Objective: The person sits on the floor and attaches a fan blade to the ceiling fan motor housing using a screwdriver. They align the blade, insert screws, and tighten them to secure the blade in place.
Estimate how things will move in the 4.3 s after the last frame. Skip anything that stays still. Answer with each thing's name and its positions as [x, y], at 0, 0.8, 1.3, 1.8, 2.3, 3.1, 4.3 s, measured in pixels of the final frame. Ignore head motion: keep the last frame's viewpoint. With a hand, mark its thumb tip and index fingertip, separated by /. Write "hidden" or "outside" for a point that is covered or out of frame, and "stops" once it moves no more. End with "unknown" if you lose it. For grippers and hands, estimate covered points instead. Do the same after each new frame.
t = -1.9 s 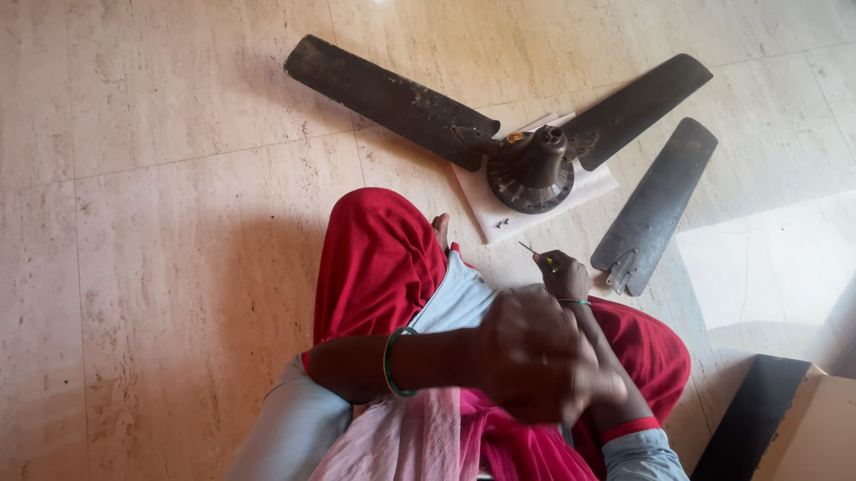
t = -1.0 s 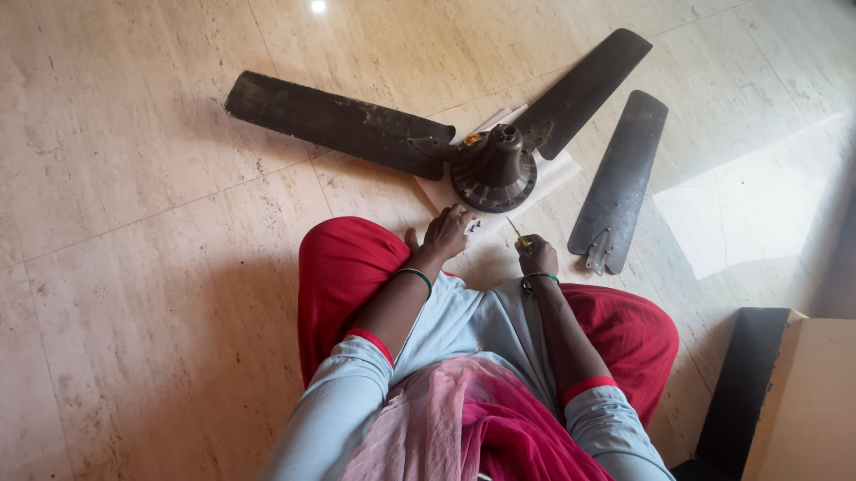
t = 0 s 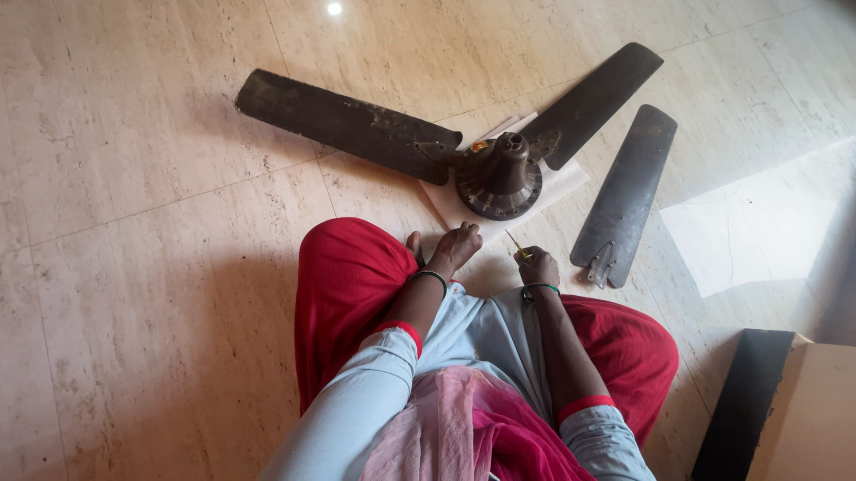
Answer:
yellow-handled screwdriver: [522, 250] [524, 249] [520, 251] [522, 244] [522, 246] [660, 261] hidden
left hand: [469, 241]/[471, 243] [463, 225]/[465, 226] [467, 208]/[469, 210] [478, 207]/[475, 221] [467, 199]/[469, 212] [459, 193]/[460, 210] [471, 204]/[472, 218]
right hand: [517, 256]/[522, 255] [514, 254]/[523, 257] [513, 256]/[520, 259] [513, 246]/[520, 254] [513, 247]/[520, 254] [639, 255]/[644, 271] [604, 247]/[636, 263]

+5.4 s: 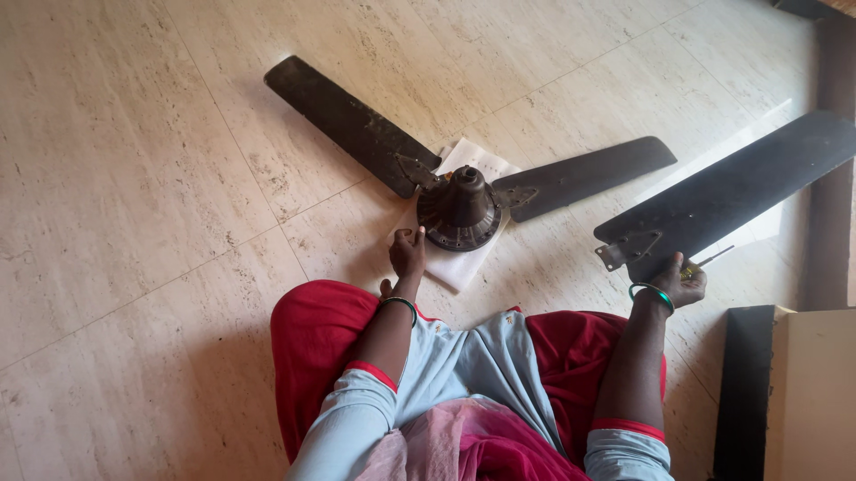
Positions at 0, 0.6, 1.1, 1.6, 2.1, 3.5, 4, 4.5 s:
yellow-handled screwdriver: [697, 267] [636, 244] [632, 245] [612, 243] [583, 250] [573, 218] [576, 239] [568, 240]
detached dark fan blade: [729, 195] [639, 147] [626, 150] [583, 152] [502, 157] [400, 224] [321, 241] [317, 241]
left hand: [427, 226]/[413, 232] [462, 267]/[448, 231] [455, 254]/[432, 222] [449, 244]/[427, 212] [447, 259]/[443, 244] [408, 251]/[407, 259] [371, 237]/[371, 251] [365, 233]/[370, 247]
right hand: [677, 252]/[682, 258] [617, 239]/[622, 246] [610, 240]/[615, 246] [591, 241]/[597, 246] [563, 254]/[570, 252] [562, 229]/[565, 225] [566, 244]/[572, 243] [560, 247]/[568, 246]

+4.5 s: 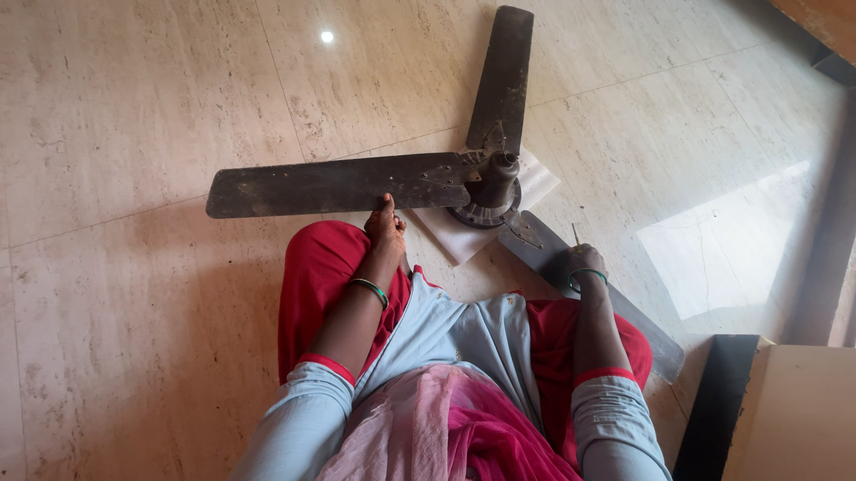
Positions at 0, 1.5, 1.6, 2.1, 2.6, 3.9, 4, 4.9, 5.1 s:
yellow-handled screwdriver: [576, 240] [587, 234] [581, 230] [425, 237] [450, 256] [512, 241] [513, 242] [517, 245] [520, 246]
detached dark fan blade: [344, 186] [304, 153] [318, 152] [397, 172] [409, 171] [363, 175] [365, 175] [387, 184] [392, 189]
left hand: [388, 192]/[389, 207] [364, 171]/[366, 180] [361, 170]/[362, 174] [398, 190]/[402, 189] [413, 196]/[417, 198] [394, 195]/[394, 199] [396, 197]/[396, 200] [424, 220]/[422, 227] [440, 244]/[435, 250]
right hand: [568, 245]/[575, 247] [577, 237]/[580, 242] [565, 228]/[563, 235] [433, 213]/[416, 207] [447, 227]/[436, 229] [501, 238]/[486, 235] [506, 236]/[489, 230] [504, 238]/[502, 246] [505, 239]/[506, 246]

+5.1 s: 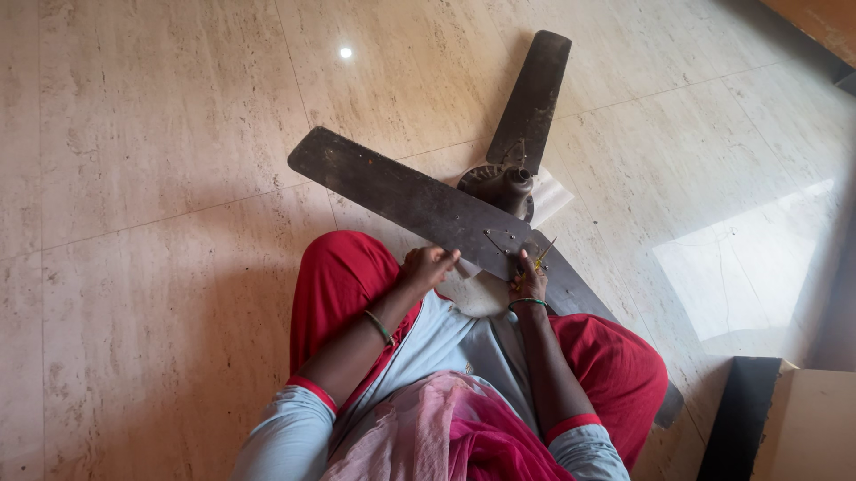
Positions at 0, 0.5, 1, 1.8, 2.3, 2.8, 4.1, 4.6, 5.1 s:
yellow-handled screwdriver: [539, 261] [536, 261] [529, 259] [519, 263] [517, 263] [514, 263] [511, 263] [506, 265] [501, 266]
detached dark fan blade: [412, 202] [405, 216] [390, 218] [353, 208] [333, 191] [359, 214] [349, 201] [344, 212] [342, 212]
left hand: [458, 257]/[453, 263] [416, 273]/[465, 215] [414, 266]/[456, 216] [398, 245]/[422, 185] [375, 237]/[412, 179] [384, 238]/[413, 187] [394, 235]/[427, 179] [393, 244]/[425, 189] [394, 245]/[423, 192]
right hand: [524, 253]/[525, 261] [521, 254]/[520, 262] [515, 255]/[505, 260] [504, 269]/[499, 262] [500, 275]/[496, 266] [499, 275]/[495, 268] [496, 275]/[493, 268] [492, 279]/[489, 273] [494, 283]/[488, 278]

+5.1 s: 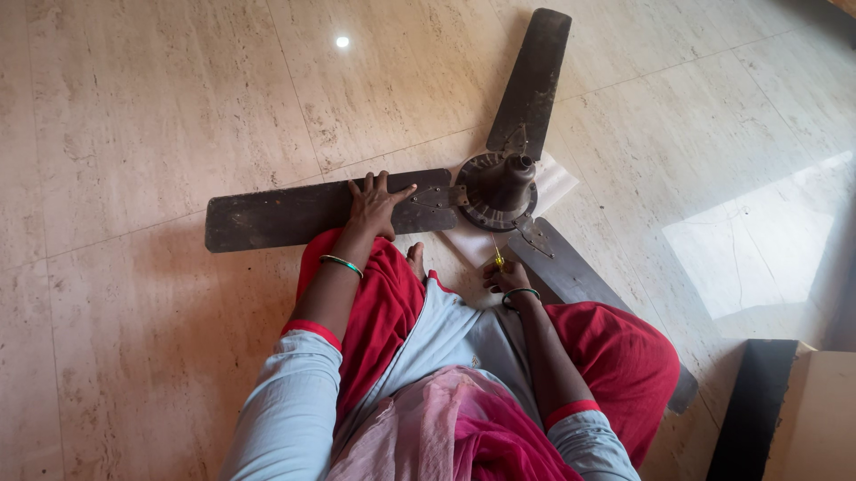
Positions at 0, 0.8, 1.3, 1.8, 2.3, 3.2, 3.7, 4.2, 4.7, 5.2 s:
yellow-handled screwdriver: [499, 258] [489, 267] [488, 267] [496, 265] [489, 263] [482, 273] [479, 277] [485, 268] stops
right hand: [492, 275]/[485, 271] [488, 279]/[483, 281] [488, 279]/[481, 282] [490, 277]/[484, 273] [484, 279]/[478, 274] [482, 289]/[477, 289] [476, 294]/[479, 290] [481, 282]/[479, 281] [481, 274]/[482, 276] [481, 277]/[479, 272]

